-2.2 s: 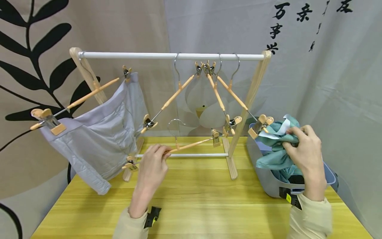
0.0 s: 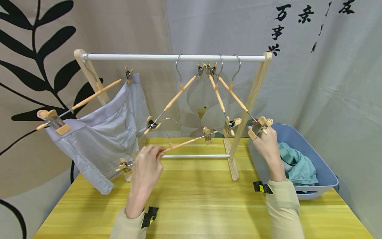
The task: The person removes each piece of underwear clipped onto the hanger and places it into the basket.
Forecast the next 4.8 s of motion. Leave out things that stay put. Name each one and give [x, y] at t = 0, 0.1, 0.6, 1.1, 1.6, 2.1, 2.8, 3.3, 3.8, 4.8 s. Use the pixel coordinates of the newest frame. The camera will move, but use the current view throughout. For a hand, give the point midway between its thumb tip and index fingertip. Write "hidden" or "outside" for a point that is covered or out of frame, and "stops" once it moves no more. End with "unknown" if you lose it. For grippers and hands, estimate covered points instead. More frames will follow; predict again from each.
wooden clip hanger: [171, 148] [169, 148] [162, 144] [148, 131] [141, 112] [144, 96] [155, 86] [155, 91] [157, 92] [154, 93]
left hand: [161, 152] [160, 151] [151, 147] [138, 134] [125, 118] [126, 104] [141, 94] [143, 99] [144, 98] [156, 111]
right hand: [249, 124] [245, 121] [239, 120] stops

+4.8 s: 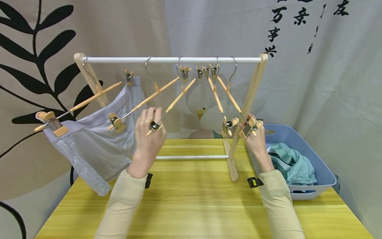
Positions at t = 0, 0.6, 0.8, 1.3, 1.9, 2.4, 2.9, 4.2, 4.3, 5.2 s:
wooden clip hanger: [98, 95] [98, 95] [98, 95] [98, 95] [96, 96] [106, 94] [105, 95] [105, 105] [106, 107] [127, 128]
lavender-gray underwear: [101, 141] [101, 141] [101, 141] [101, 141] [93, 142] [100, 141] [98, 140] [125, 141] [128, 143] [141, 154]
left hand: [155, 112] [137, 111] [132, 111] [114, 96] [99, 97] [95, 97] [95, 91] [95, 111] [97, 114] [117, 134]

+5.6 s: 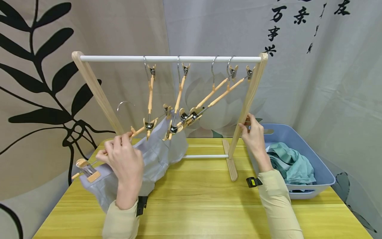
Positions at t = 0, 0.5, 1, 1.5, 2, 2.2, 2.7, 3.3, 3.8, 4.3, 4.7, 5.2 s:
wooden clip hanger: [133, 135] [143, 140] [151, 142] [160, 144] [167, 146] [170, 146] [173, 147] [175, 147] stops
lavender-gray underwear: [147, 160] [154, 165] [160, 166] [166, 167] [172, 168] [175, 169] [180, 170] [182, 172] [182, 172] [182, 172] [182, 172] [176, 192]
left hand: [124, 141] [135, 144] [142, 146] [150, 147] [161, 147] [164, 147] [168, 148] [169, 148] stops
right hand: [237, 119] [238, 118] [237, 119] [240, 119] [217, 125] [210, 129] [214, 132] stops

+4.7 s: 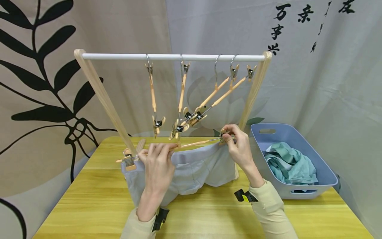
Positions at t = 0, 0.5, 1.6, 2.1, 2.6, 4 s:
wooden clip hanger: [177, 147] [179, 147] [187, 149] [190, 150] [193, 150] [194, 150]
lavender-gray underwear: [184, 171] [178, 191] [179, 192] [173, 192] [172, 191] [176, 196]
left hand: [171, 148] [173, 149] [179, 152] [157, 143] [147, 145] [146, 147]
right hand: [219, 132] [219, 132] [191, 148] [198, 149] stops

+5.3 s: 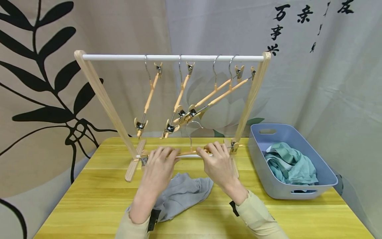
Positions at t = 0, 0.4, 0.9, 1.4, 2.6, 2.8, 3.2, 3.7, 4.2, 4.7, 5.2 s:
wooden clip hanger: [191, 153] [189, 154] [188, 154] [188, 154] [181, 151] [180, 151] stops
lavender-gray underwear: [177, 197] [177, 197] [170, 201] [179, 197] [227, 180] [246, 162] [283, 133] [286, 144] [270, 145] stops
left hand: [176, 155] [175, 156] [173, 156] [174, 156] [166, 154] [165, 154] stops
right hand: [195, 151] [193, 152] [163, 192] [161, 203] [232, 160] [256, 143] [308, 122] [306, 129] [292, 138] [271, 126] [253, 117]

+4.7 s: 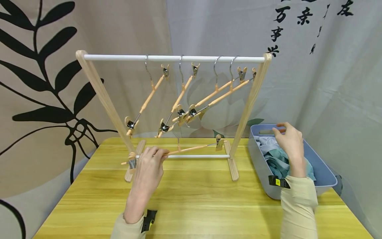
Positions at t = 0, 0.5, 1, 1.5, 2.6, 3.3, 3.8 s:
wooden clip hanger: [179, 151] [178, 151] [172, 149] [152, 145] [112, 101] [118, 88] [123, 92]
left hand: [164, 155] [163, 155] [158, 153] [143, 148] [92, 111] [101, 94] [104, 98]
right hand: [271, 126] [254, 117] [243, 114] stops

